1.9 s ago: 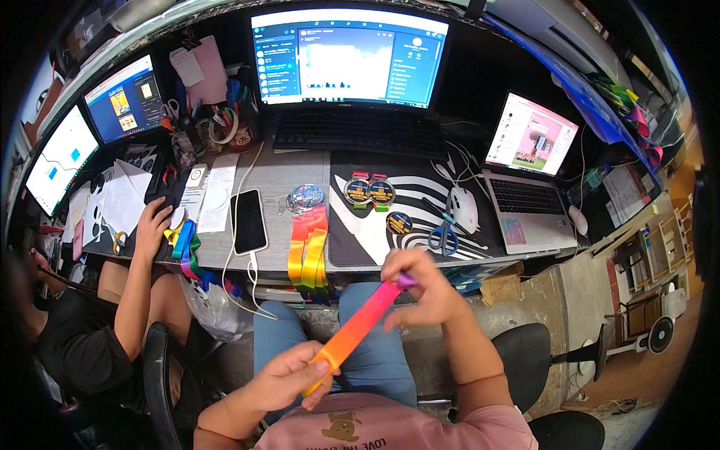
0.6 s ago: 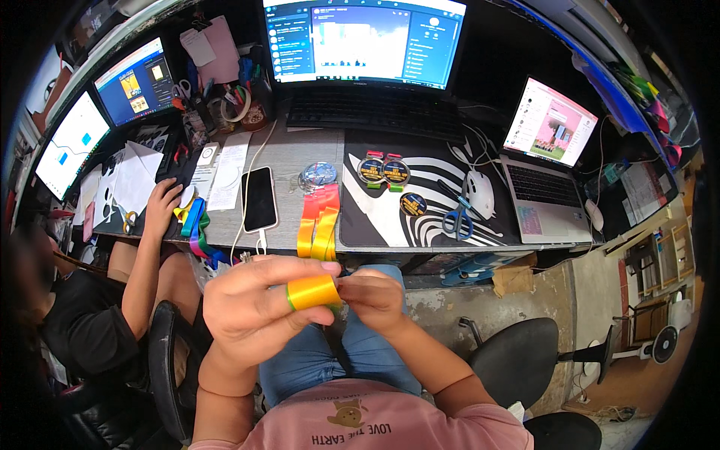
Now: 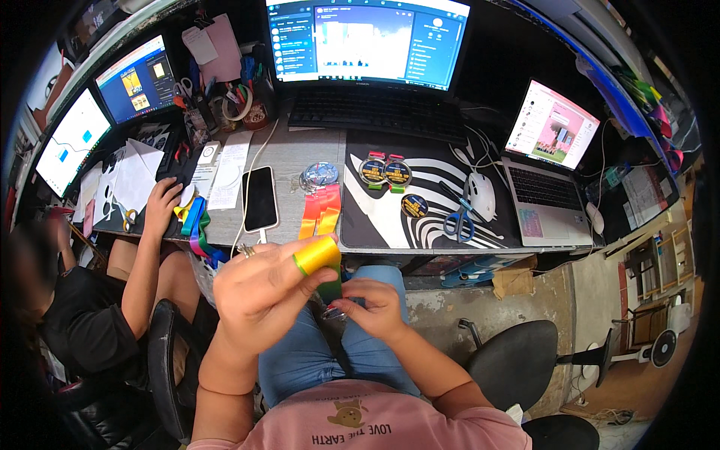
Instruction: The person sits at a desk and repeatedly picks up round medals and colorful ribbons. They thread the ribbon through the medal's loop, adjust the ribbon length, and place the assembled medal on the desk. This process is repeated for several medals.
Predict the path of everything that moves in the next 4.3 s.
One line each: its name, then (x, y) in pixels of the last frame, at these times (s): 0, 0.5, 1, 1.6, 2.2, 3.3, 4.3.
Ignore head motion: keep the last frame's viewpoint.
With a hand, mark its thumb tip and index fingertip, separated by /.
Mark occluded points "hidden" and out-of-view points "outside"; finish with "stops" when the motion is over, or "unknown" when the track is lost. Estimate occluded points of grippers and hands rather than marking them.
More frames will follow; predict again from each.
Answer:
silver medal with rainbow ribbon: (328, 287) (342, 295) (394, 276) (325, 304) (358, 280) (418, 178) (418, 177)
left hand: (321, 272)/(322, 240) (323, 326)/(341, 269) (316, 317)/(347, 307) (338, 287)/(346, 264) (353, 279)/(358, 251) (417, 265)/(419, 226) (415, 277)/(420, 242)
right hand: (336, 305)/(339, 294) (343, 312)/(337, 305) (379, 316)/(377, 312) (356, 306)/(356, 272) (374, 272)/(379, 241) (425, 175)/(427, 165) (426, 224)/(434, 209)

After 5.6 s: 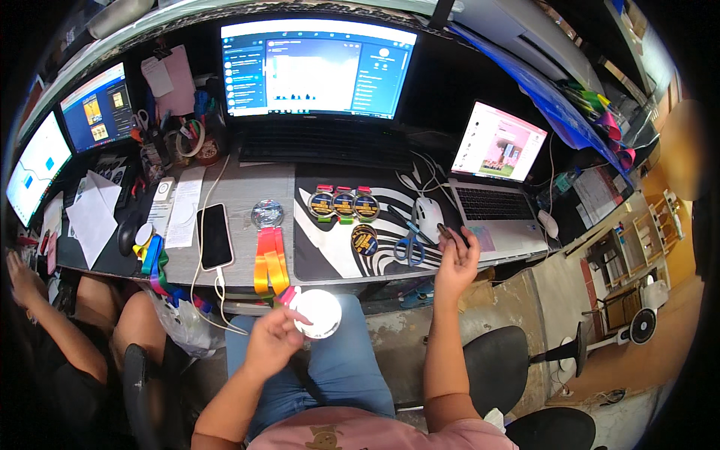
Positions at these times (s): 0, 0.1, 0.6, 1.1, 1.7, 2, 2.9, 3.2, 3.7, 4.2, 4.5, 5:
silver medal with rainbow ribbon: (316, 314) (328, 331) (307, 340) (309, 348) (311, 349) (301, 351) (290, 362) (288, 367) (248, 339) (269, 329) (256, 327) (263, 324)
round dark printed medal sticker: (449, 234) (451, 231) (319, 331) (319, 344) (317, 349) (306, 347) (279, 357) (273, 366) (227, 330) (248, 316) (249, 311) (262, 316)
blue-handled scissors: (409, 244) (409, 244) (409, 244) (404, 254) (422, 265) (407, 249) (373, 244) (225, 174) (218, 189) stops
left hand: (307, 329)/(305, 318) (321, 344)/(317, 334) (312, 337)/(308, 336) (314, 346)/(311, 346) (316, 350)/(313, 350) (307, 350)/(305, 350) (295, 358)/(297, 357) (291, 364)/(293, 362) (245, 334)/(248, 331) (263, 322)/(268, 319) (253, 325)/(261, 320) (265, 325)/(268, 320)
right hand: (450, 241)/(459, 230) (446, 240)/(456, 227) (358, 294)/(367, 273) (392, 272)/(403, 250) (431, 281)/(423, 263) (420, 270)/(411, 249) (380, 247)/(380, 240) (239, 172)/(234, 166) (243, 213)/(227, 193) (282, 310)/(280, 292) (284, 311)/(280, 290) (290, 316)/(278, 294)

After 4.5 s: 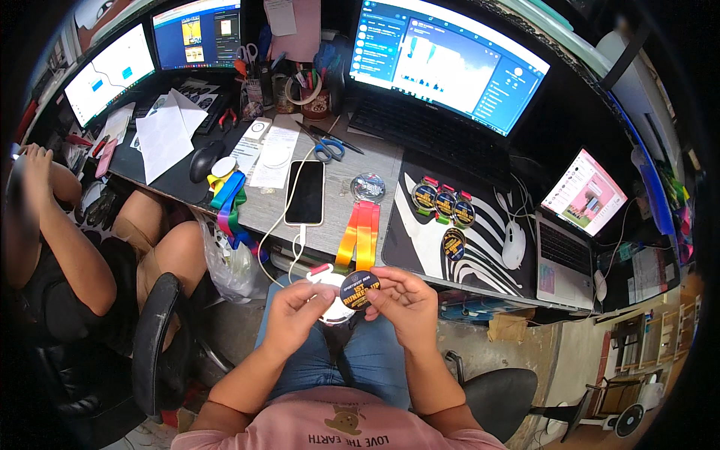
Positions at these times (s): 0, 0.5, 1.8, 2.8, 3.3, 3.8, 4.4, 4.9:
silver medal with rainbow ribbon: (332, 299) (339, 298) (339, 291) (341, 303) (342, 287) (340, 291) (354, 304) (349, 321)
round dark printed medal sticker: (359, 289) (364, 297) (358, 296) (353, 308) (358, 293) (368, 283) (401, 272) (381, 328)
left hand: (329, 296)/(337, 293) (340, 300)/(343, 295) (348, 302)/(347, 293) (344, 303)/(354, 303) (348, 295)/(350, 285) (352, 295)/(352, 290) (364, 308)/(357, 282) (325, 285)/(358, 275)
right hand: (369, 292)/(371, 269) (371, 298)/(368, 273) (372, 300)/(363, 280) (365, 305)/(364, 285) (367, 298)/(373, 285) (372, 296)/(391, 278) (414, 290)/(412, 286) (395, 338)/(390, 337)

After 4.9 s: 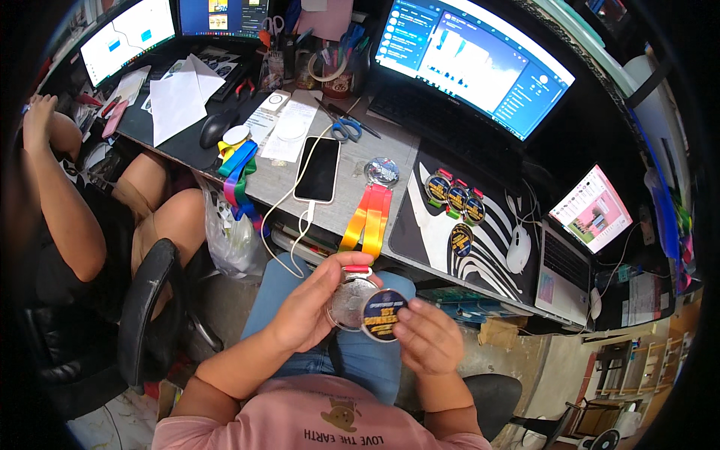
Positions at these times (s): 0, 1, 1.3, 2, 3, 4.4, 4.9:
silver medal with rainbow ribbon: (353, 304) (362, 320) (362, 320) (361, 320) (356, 330) (347, 339) (346, 339)
round dark printed medal sticker: (385, 315) (366, 323) (365, 323) (362, 323) (358, 336) (351, 344) (349, 343)
left hand: (333, 263)/(367, 258) (315, 254)/(389, 268) (316, 253)/(389, 267) (317, 254)/(388, 268) (315, 281)/(388, 288) (262, 264)/(386, 285) (265, 263)/(388, 285)
right hand: (398, 327)/(393, 325) (378, 347)/(373, 343) (376, 347)/(372, 342) (377, 347)/(370, 340) (378, 355)/(365, 351) (370, 370)/(360, 363) (370, 369)/(357, 361)

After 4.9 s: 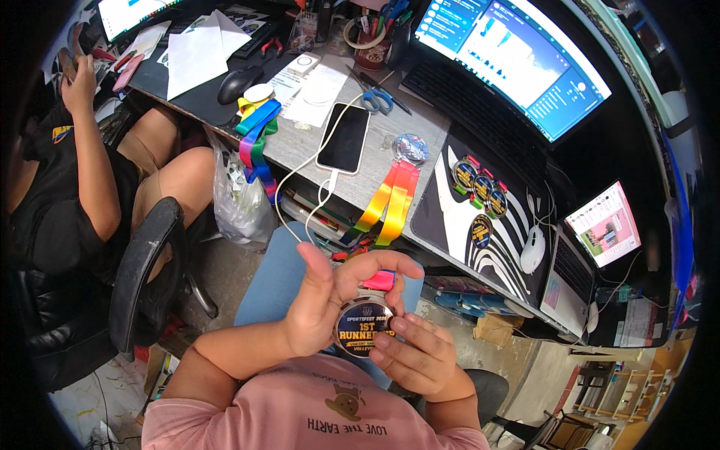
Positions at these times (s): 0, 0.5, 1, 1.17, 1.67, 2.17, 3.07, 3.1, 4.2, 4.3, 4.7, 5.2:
silver medal with rainbow ribbon: (366, 325) (364, 324) (364, 323) (365, 322) (363, 316) (363, 298) (378, 282) (378, 280) (379, 280) (384, 279) (377, 286) (406, 276)
round dark printed medal sticker: (364, 328) (364, 326) (363, 326) (364, 325) (363, 318) (362, 299) (379, 284) (378, 281) (379, 281) (384, 279) (377, 286) hidden
left hand: (290, 235)/(415, 270) (293, 235)/(415, 269) (295, 235)/(415, 269) (296, 235)/(416, 270) (315, 238)/(414, 260) (375, 300)/(397, 247) (343, 205)/(403, 230) (339, 204)/(401, 227) (345, 203)/(404, 228) (348, 207)/(402, 228) (351, 218)/(390, 242) (382, 249)/(400, 241)
right hand: (382, 357)/(372, 349) (383, 357)/(371, 348) (381, 356)/(371, 348) (381, 356)/(370, 347) (382, 339)/(371, 337) (374, 334)/(370, 324) (351, 323)/(362, 276) (349, 328)/(358, 281) (387, 305)/(399, 282) (375, 302)/(405, 271) (375, 312)/(390, 303) (425, 296)/(428, 287)

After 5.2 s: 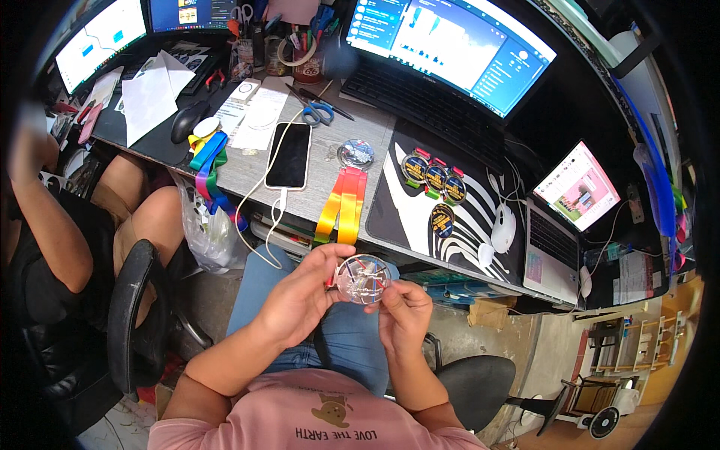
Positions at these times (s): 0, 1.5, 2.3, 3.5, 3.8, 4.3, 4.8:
silver medal with rainbow ribbon: (362, 279) (494, 312) (394, 321) (372, 276) (379, 275) (354, 291) (353, 287)
left hand: (330, 256)/(350, 245) (363, 343)/(369, 334) (375, 361)/(392, 352) (371, 285)/(386, 260) (374, 282)/(387, 250) (364, 242)/(374, 196) (364, 239)/(379, 194)
right hand: (388, 295)/(389, 285) (484, 280)/(473, 287) (397, 303)/(400, 294) (346, 309)/(353, 289) (347, 299)/(354, 286) (354, 296)/(356, 297) (356, 292)/(356, 295)

